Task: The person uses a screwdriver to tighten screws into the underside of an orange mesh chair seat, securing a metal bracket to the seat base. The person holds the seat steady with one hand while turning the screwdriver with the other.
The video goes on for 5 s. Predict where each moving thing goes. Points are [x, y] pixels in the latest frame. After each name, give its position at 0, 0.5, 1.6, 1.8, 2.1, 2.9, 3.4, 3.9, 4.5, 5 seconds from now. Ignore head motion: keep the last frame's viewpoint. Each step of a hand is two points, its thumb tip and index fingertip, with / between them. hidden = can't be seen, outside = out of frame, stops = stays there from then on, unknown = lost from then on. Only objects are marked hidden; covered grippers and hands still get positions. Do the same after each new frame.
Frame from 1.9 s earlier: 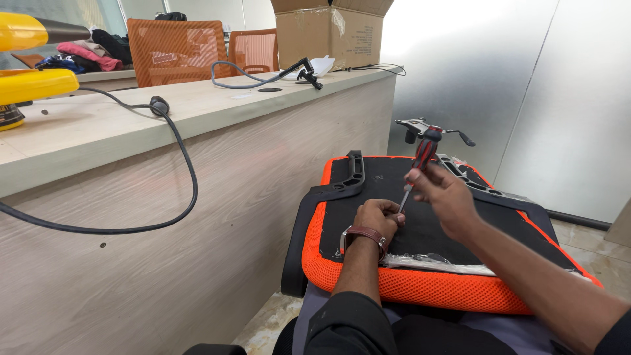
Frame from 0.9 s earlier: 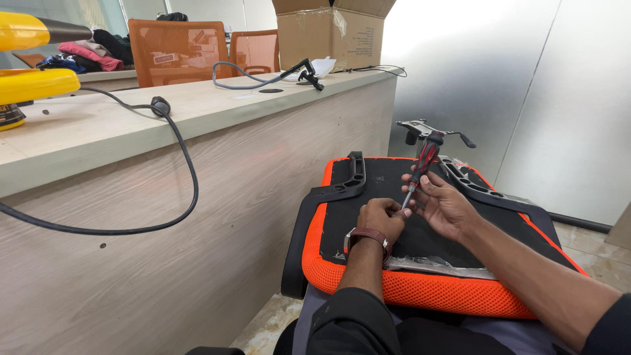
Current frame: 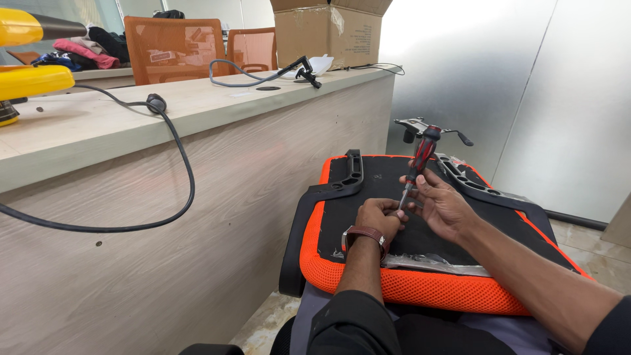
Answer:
red and black screwdriver: [416, 167] [420, 168] [424, 170] [430, 173] [418, 168] [428, 171] [425, 170] [424, 169] [433, 172] [431, 171]
left hand: [404, 212]/[405, 206] [405, 217]/[405, 208] [404, 217]/[403, 208] [407, 219]/[403, 208] [406, 215]/[404, 208] [409, 236]/[404, 217] [404, 231]/[401, 218] [405, 217]/[402, 211] [409, 223]/[403, 211] [404, 222]/[404, 212]
right hand: [421, 175]/[409, 167] [422, 177]/[418, 163] [419, 179]/[424, 159] [418, 175]/[419, 175] [418, 180]/[420, 160] [417, 178]/[418, 179] [417, 178]/[413, 174] [421, 176]/[406, 170] [425, 173]/[420, 165] [423, 177]/[418, 168]

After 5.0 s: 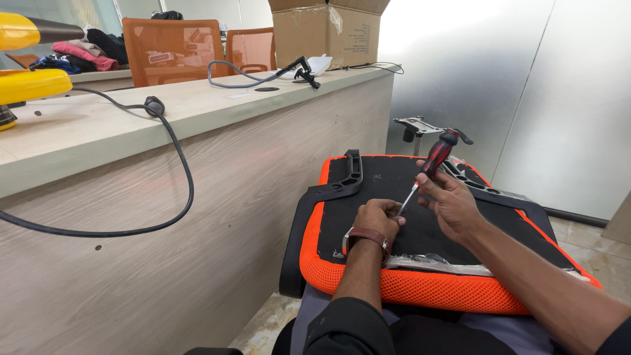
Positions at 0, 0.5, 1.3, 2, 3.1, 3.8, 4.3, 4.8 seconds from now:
red and black screwdriver: [428, 170] [432, 171] [419, 167] [425, 169] [415, 166] [411, 165] [412, 167] [418, 166]

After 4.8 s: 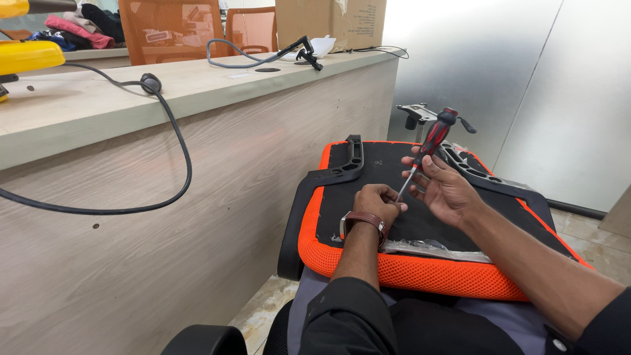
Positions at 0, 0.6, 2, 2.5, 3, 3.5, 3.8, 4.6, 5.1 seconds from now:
right hand: [429, 158]/[417, 153] [426, 159]/[418, 148] [420, 156]/[413, 148] [421, 157]/[411, 148] [421, 154]/[410, 145] [412, 167]/[406, 156] [405, 173]/[403, 157] [415, 173]/[416, 156] [414, 172]/[414, 156]

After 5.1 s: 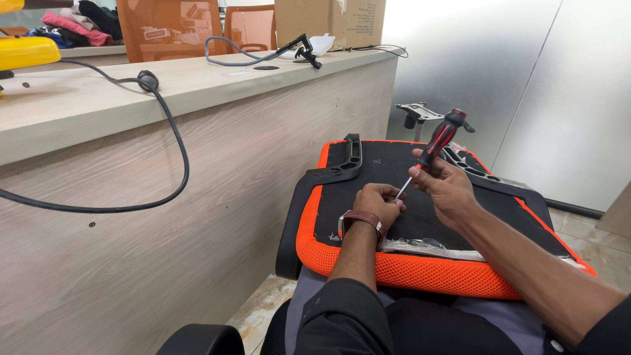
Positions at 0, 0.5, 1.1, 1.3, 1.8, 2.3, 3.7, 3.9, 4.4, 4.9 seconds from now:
red and black screwdriver: [427, 157] [429, 156] [426, 156] [419, 153] [414, 153] [418, 154] [416, 153] [413, 152] [425, 156] [420, 152]
left hand: [401, 204]/[404, 197] [404, 200]/[399, 194] [402, 208]/[397, 200] [396, 213]/[397, 206] [401, 213]/[398, 201] [402, 213]/[399, 204] [404, 219]/[398, 204] [408, 220]/[397, 206] [405, 221]/[395, 206] [403, 213]/[399, 201]
right hand: [412, 171]/[412, 155] [412, 168]/[413, 157] [407, 171]/[410, 157] [402, 170]/[407, 155] [397, 177]/[400, 158] [399, 178]/[405, 159] [421, 154]/[411, 148] [409, 160]/[405, 148] [416, 158]/[411, 148] [414, 160]/[408, 154]

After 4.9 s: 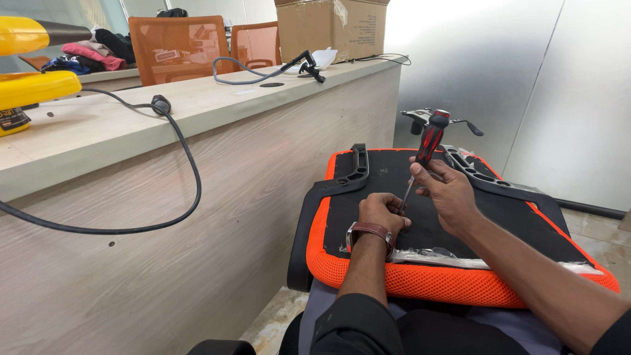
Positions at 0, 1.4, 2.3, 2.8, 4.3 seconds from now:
red and black screwdriver: [422, 160] [424, 161] [436, 164] stops
left hand: [409, 221]/[405, 209] [402, 223]/[404, 209] [399, 215]/[398, 203] [398, 219]/[396, 199] [389, 216]/[390, 200]
right hand: [416, 168]/[411, 162] [426, 164]/[417, 152] [435, 163]/[432, 157] [435, 163]/[432, 161] [436, 164]/[437, 156]

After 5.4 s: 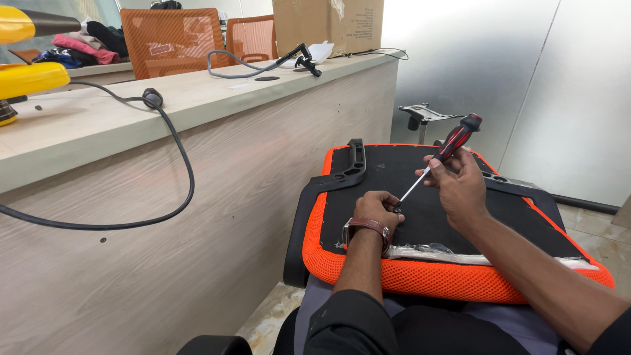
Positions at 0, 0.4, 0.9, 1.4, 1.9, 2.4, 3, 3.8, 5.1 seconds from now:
red and black screwdriver: [440, 159] [439, 158] [435, 157] [426, 155] [425, 154] [420, 154] [424, 154] [421, 155] [429, 157]
right hand: [434, 160]/[440, 149] [434, 161]/[439, 151] [430, 163]/[435, 150] [422, 160]/[420, 144] [417, 160]/[419, 151] [417, 164]/[411, 148] [419, 162]/[417, 151] [420, 165]/[412, 149] [413, 165]/[412, 152]

